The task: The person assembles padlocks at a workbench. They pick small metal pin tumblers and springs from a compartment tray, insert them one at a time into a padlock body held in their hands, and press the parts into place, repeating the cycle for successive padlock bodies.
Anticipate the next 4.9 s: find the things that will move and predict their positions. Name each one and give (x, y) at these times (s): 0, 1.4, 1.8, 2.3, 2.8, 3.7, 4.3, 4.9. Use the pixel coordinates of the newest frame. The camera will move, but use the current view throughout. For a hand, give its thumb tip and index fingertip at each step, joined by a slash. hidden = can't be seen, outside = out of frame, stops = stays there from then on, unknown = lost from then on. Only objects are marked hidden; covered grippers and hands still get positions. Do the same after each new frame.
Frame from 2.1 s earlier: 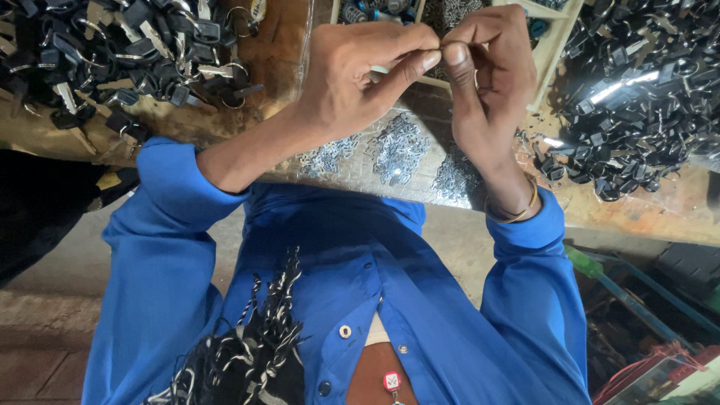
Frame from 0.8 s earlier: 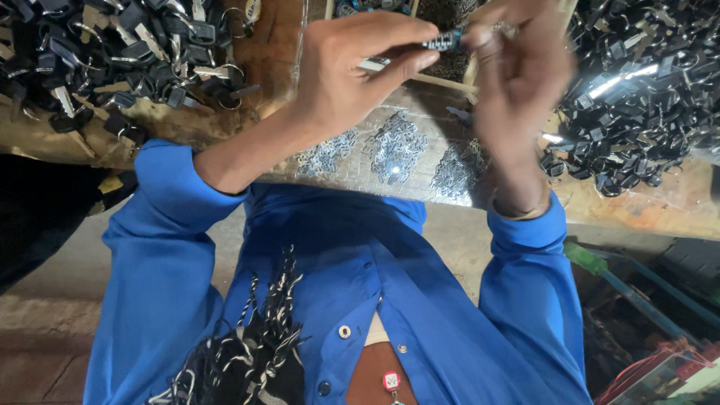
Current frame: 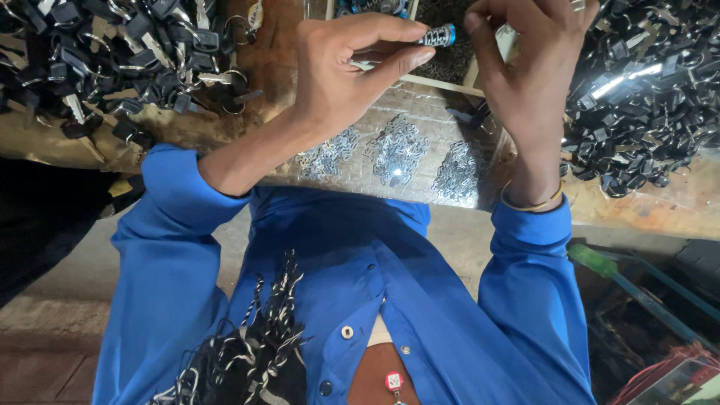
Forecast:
metal lock cylinder with blue cap: (439, 36) (438, 38) (436, 40) (436, 35) (438, 35) (432, 42) (433, 50) (442, 44)
left hand: (421, 51)/(419, 27) (415, 47)/(415, 33) (420, 48)/(418, 36) (420, 44)/(419, 32) (417, 43)/(417, 33) (424, 51)/(422, 36) (425, 58)/(424, 43) (423, 54)/(425, 44)
right hand: (485, 30)/(486, 25) (469, 26)/(474, 27) (455, 32)/(461, 24) (466, 26)/(462, 16) (482, 20)/(485, 12) (450, 40)/(454, 36) (442, 46)/(448, 35) (477, 18)/(484, 17)

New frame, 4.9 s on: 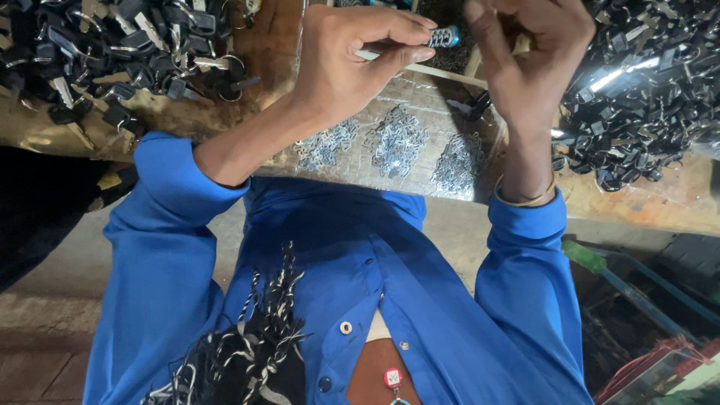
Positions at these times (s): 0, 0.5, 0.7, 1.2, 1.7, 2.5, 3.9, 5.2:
metal lock cylinder with blue cap: (442, 37) (435, 41) (433, 40) (442, 29) (399, 106) (355, 186) (354, 178) (322, 173)
left hand: (423, 47)/(425, 36) (423, 47)/(423, 34) (422, 46)/(425, 33) (425, 44)/(423, 30) (375, 95)/(366, 82) (349, 197)/(346, 184) (345, 191)/(342, 176) (317, 185)/(311, 172)
right hand: (477, 10)/(484, 10) (451, 40)/(444, 29) (443, 33)/(436, 25) (522, 59)/(525, 54) (443, 144)/(453, 137) (396, 193)/(404, 189) (373, 191)/(377, 183) (345, 182)/(345, 180)

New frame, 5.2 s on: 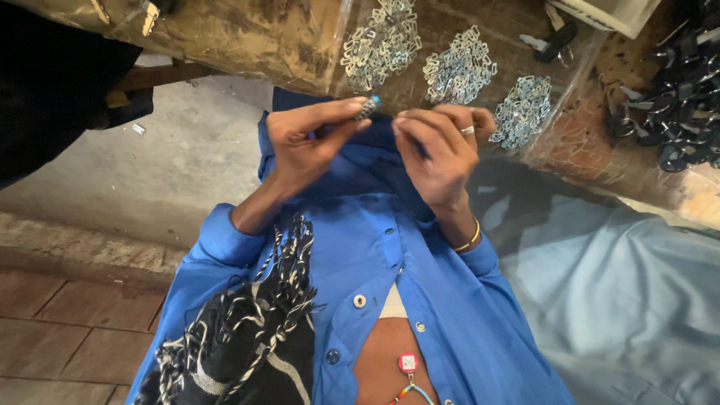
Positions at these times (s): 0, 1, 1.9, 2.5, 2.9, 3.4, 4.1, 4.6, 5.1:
metal lock cylinder with blue cap: (368, 108) (358, 104) (356, 104) (404, 119) (407, 119) (386, 116) (393, 116) (404, 125) (399, 125)
left hand: (359, 123)/(356, 105) (348, 118)/(345, 101) (347, 119)/(341, 106) (392, 131)/(391, 115) (390, 133)/(394, 118) (375, 130)/(374, 114) (380, 130)/(381, 112) (388, 141)/(394, 128) (387, 137)/(388, 121)
right hand: (395, 121)/(399, 117) (380, 117)/(392, 92) (382, 132)/(389, 88) (425, 129)/(432, 125) (409, 131)/(423, 130) (415, 133)/(437, 113) (413, 134)/(420, 130) (410, 141)/(419, 135) (449, 144)/(479, 128)

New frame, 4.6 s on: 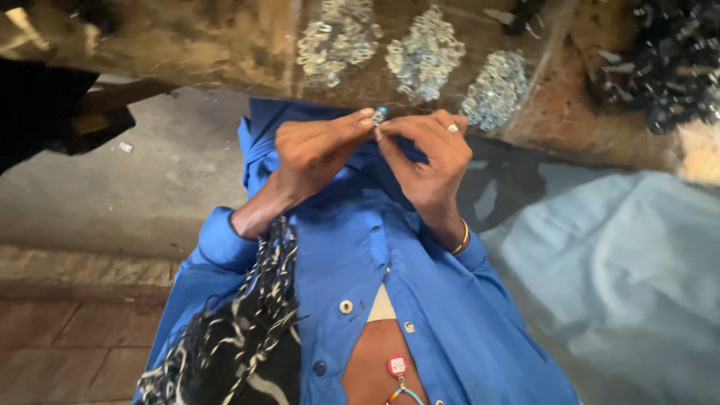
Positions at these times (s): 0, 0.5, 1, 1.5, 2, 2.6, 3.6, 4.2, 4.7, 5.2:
metal lock cylinder with blue cap: (378, 117) (374, 118) (370, 112) (374, 107) (382, 117) (394, 109) (425, 219) hidden hidden hidden
black-headed keys on a ring: (523, 15) (523, 15) (523, 15) (523, 15) (523, 15) (550, 39) hidden hidden hidden hidden
left hand: (364, 136)/(368, 122) (363, 131)/(361, 115) (360, 125)/(357, 109) (364, 122)/(358, 104) (358, 137)/(371, 124) (382, 123)/(392, 98) (374, 185)/(354, 167) (377, 138)/(370, 121) outside outside
right hand: (386, 134)/(393, 127) (429, 132)/(458, 111) (428, 134)/(437, 128) (391, 124)/(395, 120) (377, 135)/(396, 109) (526, 51)/(562, 39) (469, 198)/(452, 192) (624, 40)/(651, 16) (675, 40)/(686, 31) (592, 43)/(595, 16)

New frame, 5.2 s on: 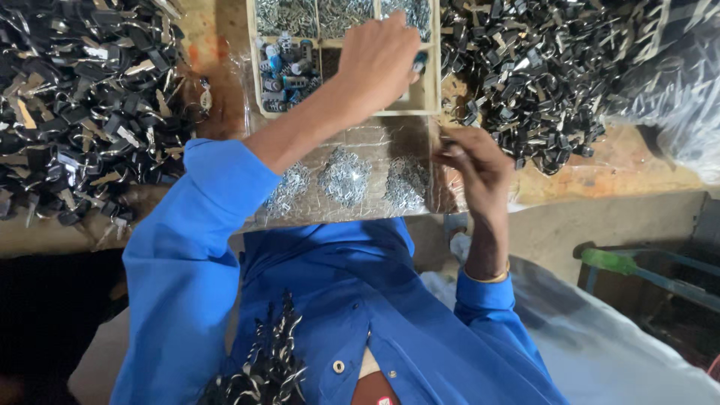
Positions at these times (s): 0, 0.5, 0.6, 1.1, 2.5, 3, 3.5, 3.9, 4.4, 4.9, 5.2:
metal lock cylinder with blue cap: hidden (349, 73) (334, 84) (325, 65) (338, 71) (333, 81) (339, 74) (335, 79) (334, 81) (337, 71) (340, 73)
black-headed keys on a ring: (448, 146) (407, 132) (409, 128) (394, 133) stops
left hand: (409, 65)/(401, 49) (354, 83)/(356, 66) (346, 90)/(343, 77) (320, 77)/(323, 53) (333, 89)/(330, 69) stops
right hand: (454, 149)/(448, 135) (400, 150)/(391, 136) (398, 143)/(387, 127) (366, 74)/(362, 65) (352, 69)/(348, 62) (340, 81)/(335, 71) (347, 81)/(349, 67) (345, 79)/(341, 69) (343, 82)/(343, 70) (346, 80)/(342, 73) (374, 55)/(383, 48)

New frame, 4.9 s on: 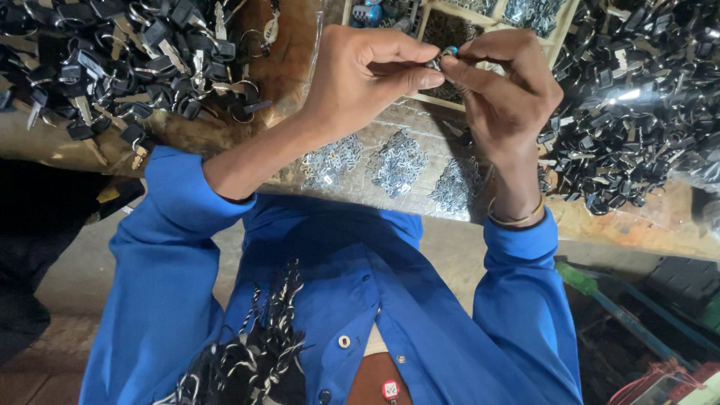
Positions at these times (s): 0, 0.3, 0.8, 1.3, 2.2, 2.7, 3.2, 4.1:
metal lock cylinder with blue cap: (442, 58) (445, 62) (434, 74) (441, 56) (436, 63) (431, 66) (439, 67) (438, 67)
right hand: (447, 71)/(449, 65) (490, 53)/(505, 49) (436, 75)/(441, 66) (449, 77)/(458, 65) (475, 62)/(472, 57) (460, 72)/(459, 67) (462, 64)/(466, 55) (466, 56)/(479, 56)

